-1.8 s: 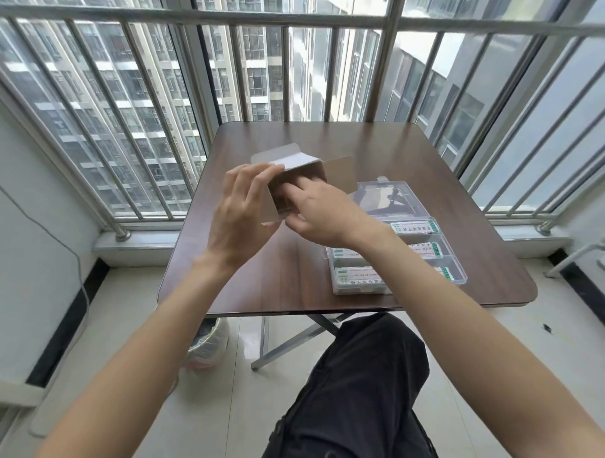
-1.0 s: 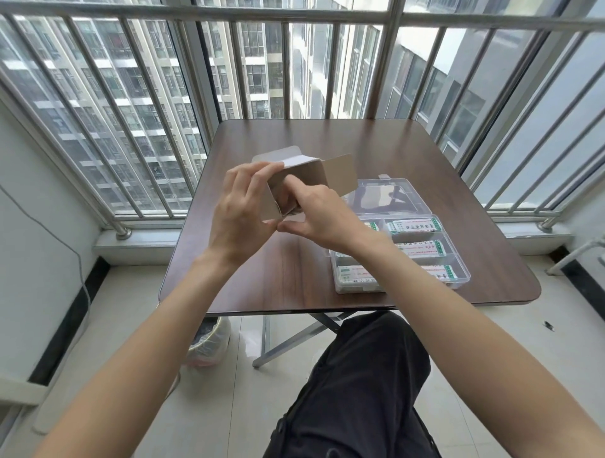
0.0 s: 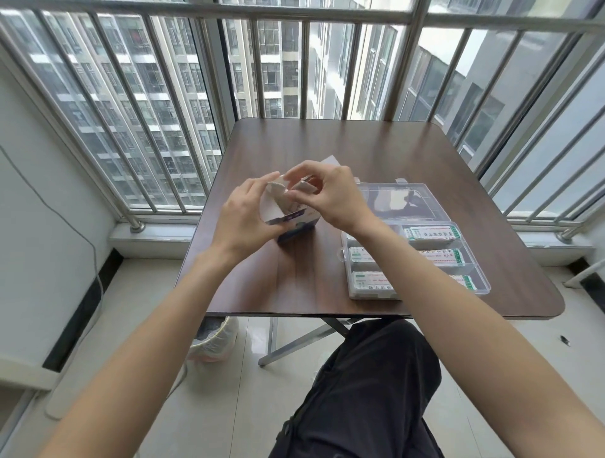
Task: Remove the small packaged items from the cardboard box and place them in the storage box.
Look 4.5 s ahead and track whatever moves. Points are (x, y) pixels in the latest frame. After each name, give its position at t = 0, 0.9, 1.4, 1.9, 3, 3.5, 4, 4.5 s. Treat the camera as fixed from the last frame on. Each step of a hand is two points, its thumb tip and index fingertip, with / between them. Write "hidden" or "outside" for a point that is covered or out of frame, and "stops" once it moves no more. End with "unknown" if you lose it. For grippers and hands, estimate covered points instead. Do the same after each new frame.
blue and white cardboard box: (295, 215) (286, 206) stops
bunch of wrapped bandages: (293, 191) (299, 164) (397, 198) (444, 222) (425, 218) (432, 217) (424, 217) (429, 206)
left hand: (293, 220)/(277, 174) (295, 152)/(289, 151) (391, 192)/(390, 185) (441, 211)/(437, 209) (415, 206)/(419, 197) (419, 212)/(420, 202) (402, 209)/(407, 200) (415, 208)/(422, 203)
right hand: (289, 193)/(287, 180) (306, 157)/(310, 149) (420, 191)/(419, 186) (459, 209)/(461, 204) (442, 209)/(445, 195) (449, 212)/(453, 206) (456, 225)/(454, 228) (437, 247)/(437, 246)

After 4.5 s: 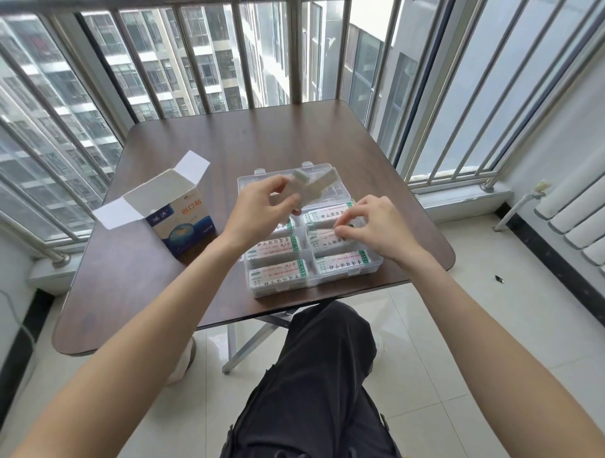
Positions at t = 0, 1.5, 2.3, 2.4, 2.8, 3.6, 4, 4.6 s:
bunch of wrapped bandages: (312, 189) (339, 233) (343, 235) (342, 235) (340, 234) (338, 237) (338, 236) (326, 242)
left hand: (299, 194)/(304, 187) (334, 233)/(326, 225) (333, 234)/(323, 225) (334, 233)/(324, 225) (331, 235)/(324, 228) (329, 227)/(317, 225) (329, 222)/(316, 226) (309, 221)/(307, 221)
right hand: (334, 227)/(335, 226) (345, 232)/(338, 226) (364, 207)/(361, 211) (363, 213)/(358, 216) (359, 218)/(360, 222) (351, 217)/(356, 224) (357, 210)/(362, 220) (348, 216)/(347, 218)

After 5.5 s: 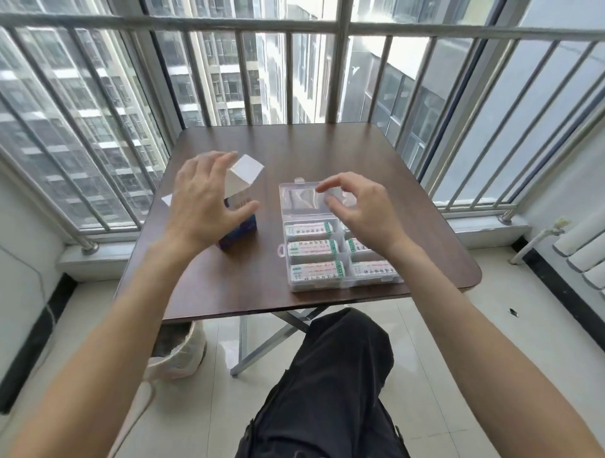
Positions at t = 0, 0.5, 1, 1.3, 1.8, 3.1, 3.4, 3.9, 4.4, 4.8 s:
blue and white cardboard box: (237, 210) (231, 179) (251, 187) (243, 184) (241, 188) (227, 210) (231, 221) (232, 222) (226, 217) (226, 217)
bunch of wrapped bandages: hidden hidden hidden hidden hidden (252, 207) (239, 198) (233, 189) (273, 172) (340, 198)
left hand: (259, 200)/(234, 154) (218, 214)/(207, 164) (229, 216)/(223, 171) (229, 216)/(216, 168) (221, 218)/(218, 171) (227, 231)/(213, 183) (225, 233)/(208, 180) (223, 234)/(206, 182) (217, 197)/(186, 162) (325, 205)/(326, 200)
right hand: (327, 196)/(317, 191) (279, 194)/(263, 179) (246, 231)/(229, 192) (252, 220)/(241, 204) (236, 222)/(225, 204) (234, 218)/(231, 217) (223, 204)/(220, 202) (227, 196)/(220, 190) (267, 170)/(273, 160) (334, 185)/(344, 177)

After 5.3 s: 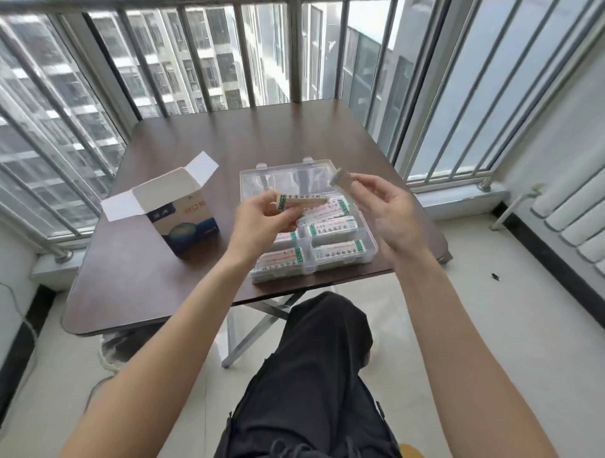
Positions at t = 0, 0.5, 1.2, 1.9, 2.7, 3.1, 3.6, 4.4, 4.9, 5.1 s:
blue and white cardboard box: (180, 213) (180, 213) (180, 213) (180, 213) (180, 213) (180, 213) (183, 211) (169, 164) (184, 172) (182, 172)
bunch of wrapped bandages: (312, 199) (317, 205) (316, 216) (344, 243) (345, 250) (338, 249) stops
left hand: (300, 209)/(299, 201) (311, 209)/(316, 203) (307, 211)/(309, 207) (344, 235)/(337, 237) (347, 243)/(328, 239) (326, 220)/(318, 223) (184, 223)/(147, 177) (157, 193)/(135, 142) (166, 193)/(153, 149) (173, 197)/(149, 148)
right hand: (349, 184)/(346, 177) (328, 230)/(328, 223) (332, 247)/(333, 243) (365, 224)/(357, 231) (360, 232)/(365, 240) (365, 218)/(363, 220) (222, 182)/(216, 171) (156, 206)/(154, 170) (187, 213)/(165, 182) (193, 202)/(159, 185)

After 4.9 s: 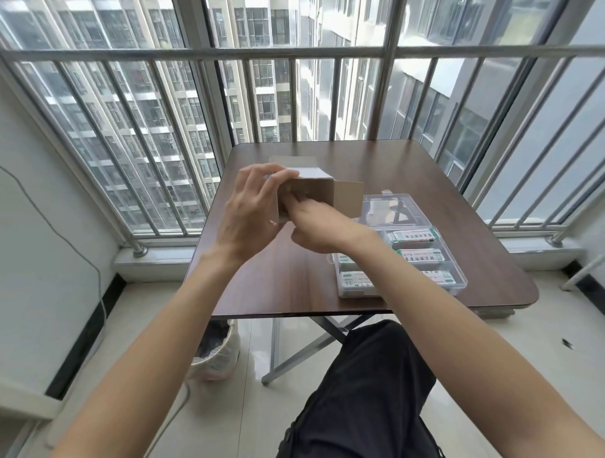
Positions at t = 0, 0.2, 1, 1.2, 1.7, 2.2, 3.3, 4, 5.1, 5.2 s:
blue and white cardboard box: (304, 191) (301, 191) (277, 202) (277, 214) (269, 220) stops
bunch of wrapped bandages: hidden hidden (326, 195) (336, 199) (348, 221) (392, 226) (401, 220) (405, 232) (410, 252) (411, 252)
left hand: (286, 207)/(291, 170) (290, 211)/(287, 169) (276, 229)/(257, 181) (279, 224)/(248, 182) (330, 212)/(318, 194) (386, 226)/(390, 219) (387, 218)/(384, 211) (402, 221)/(404, 218) (409, 239)/(411, 235) (414, 242)/(416, 240)
right hand: (297, 225)/(282, 198) (305, 216)/(278, 199) (319, 198)/(320, 178) (330, 200)/(337, 189) (337, 222)/(343, 209) (405, 226)/(408, 218) (459, 226)/(462, 220) (438, 258)/(437, 251) (435, 273)/(431, 272) (444, 267)/(438, 266)

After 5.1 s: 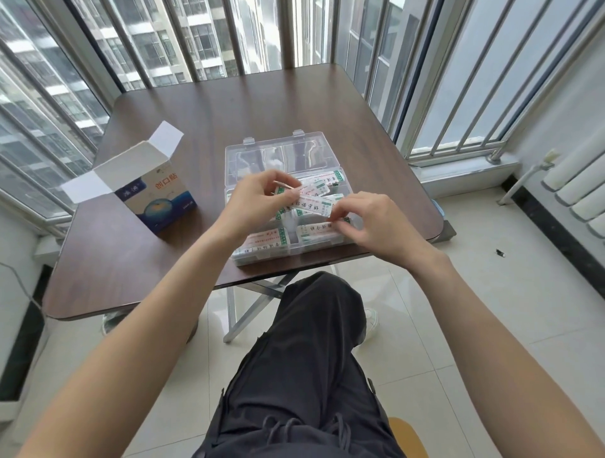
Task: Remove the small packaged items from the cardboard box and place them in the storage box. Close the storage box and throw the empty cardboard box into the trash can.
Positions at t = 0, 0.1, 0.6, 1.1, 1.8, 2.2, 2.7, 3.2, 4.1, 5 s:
clear plastic storage box: (288, 201) (288, 201) (288, 201) (288, 201) (288, 201) (288, 201) (288, 201) (288, 201) (288, 201) (291, 189)
bunch of wrapped bandages: (314, 201) (315, 202) (328, 220) (327, 228) stops
left hand: (300, 190)/(302, 184) (305, 192)/(306, 189) (323, 209)/(324, 205) (315, 217)/(315, 212) (319, 221)/(314, 213) (320, 222)/(316, 212) (313, 219)/(308, 212) (305, 172)/(299, 168) (294, 172)/(296, 168) (236, 161)/(231, 149)
right hand: (335, 223)/(331, 222) (343, 214)/(337, 214) (339, 220)/(340, 210) (343, 217)/(342, 218) (337, 219)/(342, 216) (339, 215)/(340, 213) (351, 203)/(344, 209) (334, 166)/(334, 163) (333, 159)/(334, 163) (331, 129)/(336, 134)

